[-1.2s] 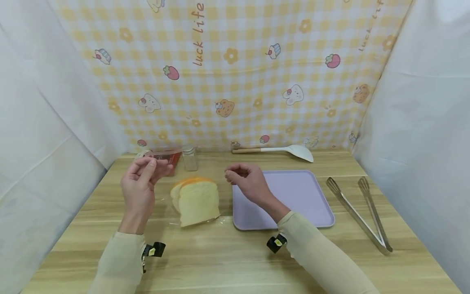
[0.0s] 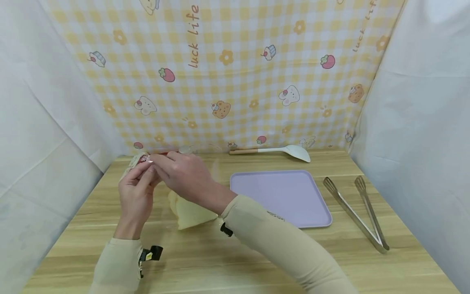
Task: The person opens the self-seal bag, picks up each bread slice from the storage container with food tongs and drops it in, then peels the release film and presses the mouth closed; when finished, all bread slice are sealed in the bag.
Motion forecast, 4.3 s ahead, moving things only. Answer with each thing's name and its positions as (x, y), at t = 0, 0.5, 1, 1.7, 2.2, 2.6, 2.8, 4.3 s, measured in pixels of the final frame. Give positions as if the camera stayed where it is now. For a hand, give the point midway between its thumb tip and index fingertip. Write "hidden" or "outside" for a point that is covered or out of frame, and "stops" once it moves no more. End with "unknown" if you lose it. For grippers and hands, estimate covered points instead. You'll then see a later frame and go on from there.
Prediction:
thin clear release film strip: hidden hidden hidden hidden hidden (170, 154) (173, 148) (236, 133)
left hand: (151, 164) (153, 167) (155, 169) (159, 166) (163, 165) (163, 165) (157, 164) (151, 167)
right hand: (146, 162) (151, 165) (154, 167) (158, 160) (161, 158) (165, 149) (176, 139) (264, 113)

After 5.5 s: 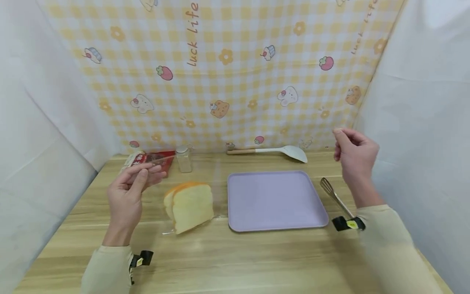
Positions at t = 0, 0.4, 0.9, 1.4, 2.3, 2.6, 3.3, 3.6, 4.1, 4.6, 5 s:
thin clear release film strip: hidden (352, 192) (341, 223) (339, 222) (339, 231) stops
left hand: (145, 168) (145, 168) (147, 168) (149, 168) (149, 168) (146, 168) (144, 174) (142, 175) (141, 173) (142, 175) (142, 177)
right hand: (334, 130) (353, 167) (334, 196) (327, 193) (220, 156) (212, 163) (216, 162) (217, 162) (219, 161) (221, 160) (223, 162)

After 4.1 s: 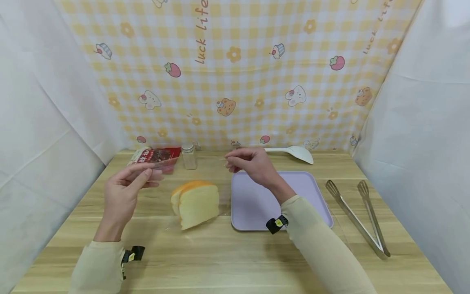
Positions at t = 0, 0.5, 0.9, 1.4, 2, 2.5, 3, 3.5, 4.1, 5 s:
left hand: (147, 169) (148, 171) (148, 173) (148, 173) (149, 173) (153, 171) (156, 167) (161, 167) (165, 168) (163, 171)
right hand: (224, 159) (226, 159) (228, 161) (228, 163) (226, 160) (225, 160) (226, 161) (226, 162) (181, 169) (175, 183)

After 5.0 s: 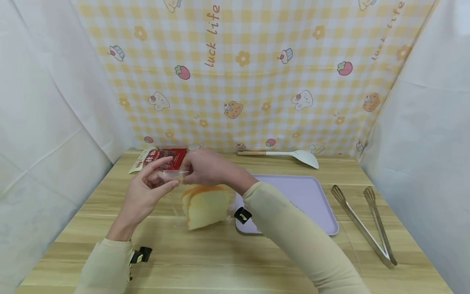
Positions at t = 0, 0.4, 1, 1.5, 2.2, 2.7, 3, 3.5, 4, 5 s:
clear self-seal bag with bread slices: (203, 199) (202, 200) (200, 200) (199, 200) (199, 199) (199, 197) (200, 196) (197, 195) (196, 205) (196, 207)
left hand: (171, 171) (170, 172) (166, 171) (162, 171) (171, 200) (170, 203) (167, 202) (164, 190) (169, 196) (171, 199)
right hand: (183, 183) (205, 181) (225, 179) (231, 178) (232, 178) (226, 194) (226, 193) (225, 193) (222, 200) (222, 203)

